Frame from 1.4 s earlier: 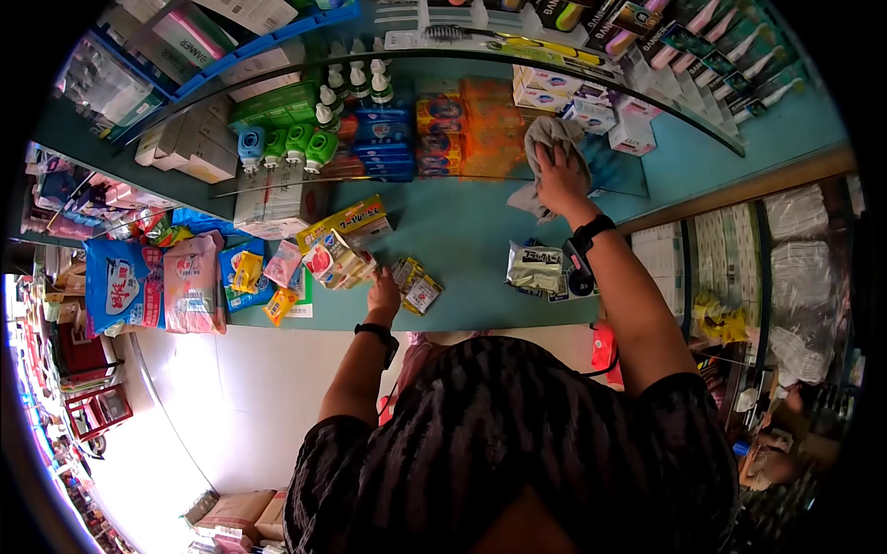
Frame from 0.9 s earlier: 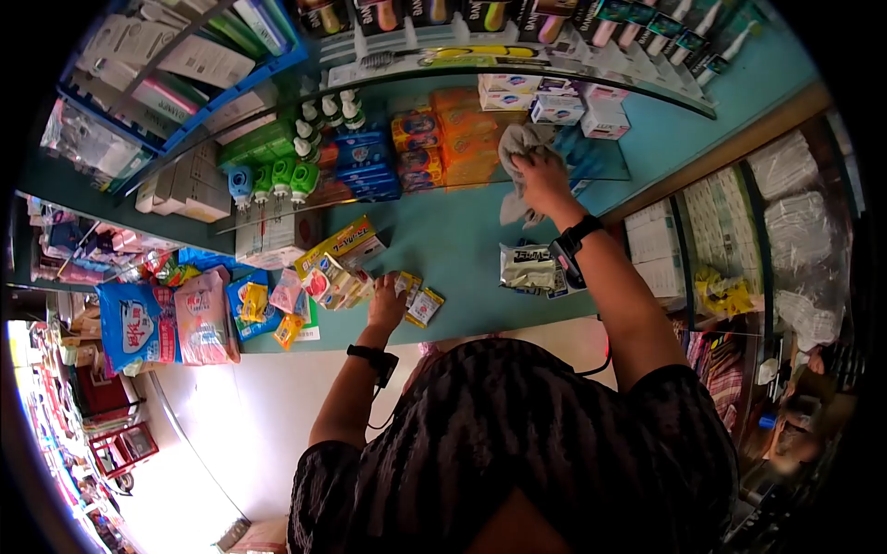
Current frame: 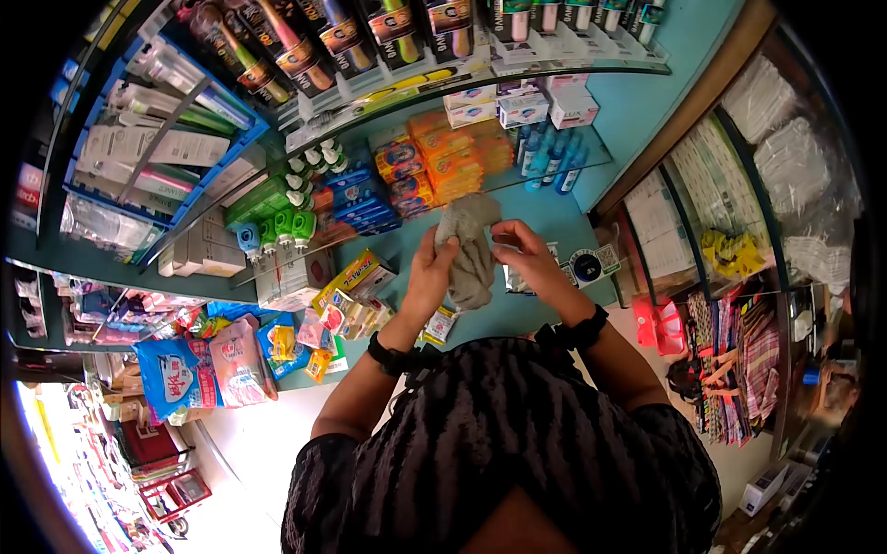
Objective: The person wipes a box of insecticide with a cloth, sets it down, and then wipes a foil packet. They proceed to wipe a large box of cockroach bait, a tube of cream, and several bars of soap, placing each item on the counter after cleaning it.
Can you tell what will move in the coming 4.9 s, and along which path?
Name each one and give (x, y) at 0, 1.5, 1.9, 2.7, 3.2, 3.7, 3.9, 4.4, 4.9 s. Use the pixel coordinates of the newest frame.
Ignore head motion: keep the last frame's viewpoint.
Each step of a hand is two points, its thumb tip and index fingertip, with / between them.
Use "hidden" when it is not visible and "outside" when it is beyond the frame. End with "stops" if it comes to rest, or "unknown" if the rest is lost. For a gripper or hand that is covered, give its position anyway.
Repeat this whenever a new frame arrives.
grey cloth: (468, 247) (622, 258) (615, 240) (533, 240) (500, 296) (470, 300) (460, 294) (450, 301) (486, 280)
white and yellow soap box: (470, 100) (473, 110) (489, 114) (520, 269) (470, 293) (448, 309) (451, 326) (434, 323) (458, 280)
left hand: (462, 242)/(456, 222) (464, 96)/(449, 87) (496, 125)/(480, 112) (520, 278)/(511, 254) (449, 285)/(444, 265) (439, 314)/(438, 272) (434, 332)/(430, 281) (434, 329)/(428, 287) (451, 289)/(445, 254)
right hand: (496, 247)/(488, 231) (654, 234)/(621, 226) (647, 217)/(614, 210) (556, 212)/(530, 215) (518, 260)/(490, 260) (474, 275)/(474, 256) (472, 269)/(462, 256) (456, 281)/(455, 253) (504, 242)/(481, 238)

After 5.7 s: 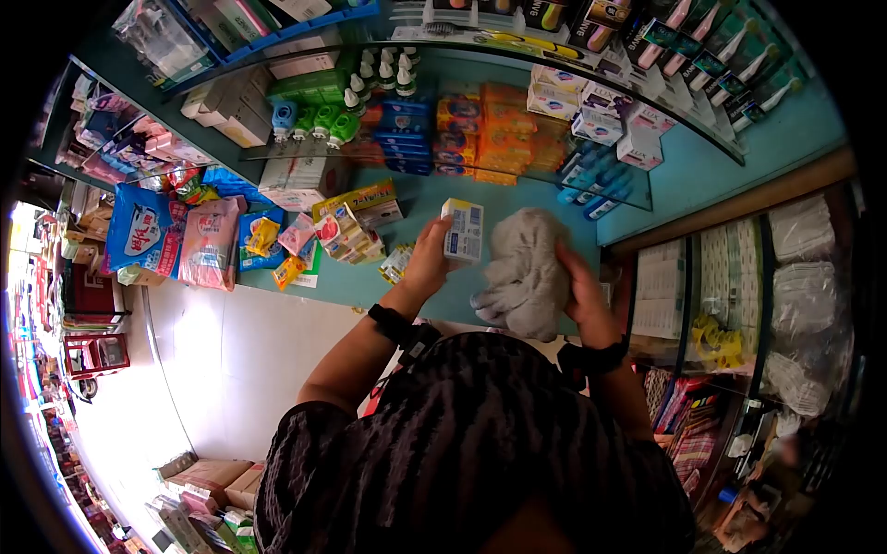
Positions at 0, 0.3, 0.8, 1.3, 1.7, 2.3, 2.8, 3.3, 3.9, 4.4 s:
grey cloth: (524, 273) (561, 274) (569, 288) (567, 294) (570, 294) (574, 295) (588, 294) (595, 286) (627, 319) (634, 286)
white and yellow soap box: (463, 230) (453, 221) (425, 141) (416, 132) (421, 132) (439, 235) (442, 240) (454, 241) (454, 241) hidden
white and yellow soap box: (553, 97) (553, 97) (553, 97) (553, 97) (553, 97) (553, 97) (553, 97) (553, 97) (553, 97) (573, 134)
left hand: (448, 220)/(462, 218) (445, 213)/(457, 209) (432, 156)/(412, 134) (425, 141)/(401, 127) (428, 146)/(407, 128) (441, 243)/(430, 226) (446, 249)/(430, 232) (524, 104)/(511, 84) (537, 76)/(536, 63) (575, 138)/(570, 113)
right hand: (563, 239)/(539, 237) (601, 247)/(577, 238) (612, 261)/(592, 251) (608, 269)/(592, 256) (611, 269)/(592, 259) (609, 270)/(592, 263) (619, 270)/(602, 264) (633, 266)/(613, 257) (660, 306)/(644, 295) (675, 278)/(656, 260)

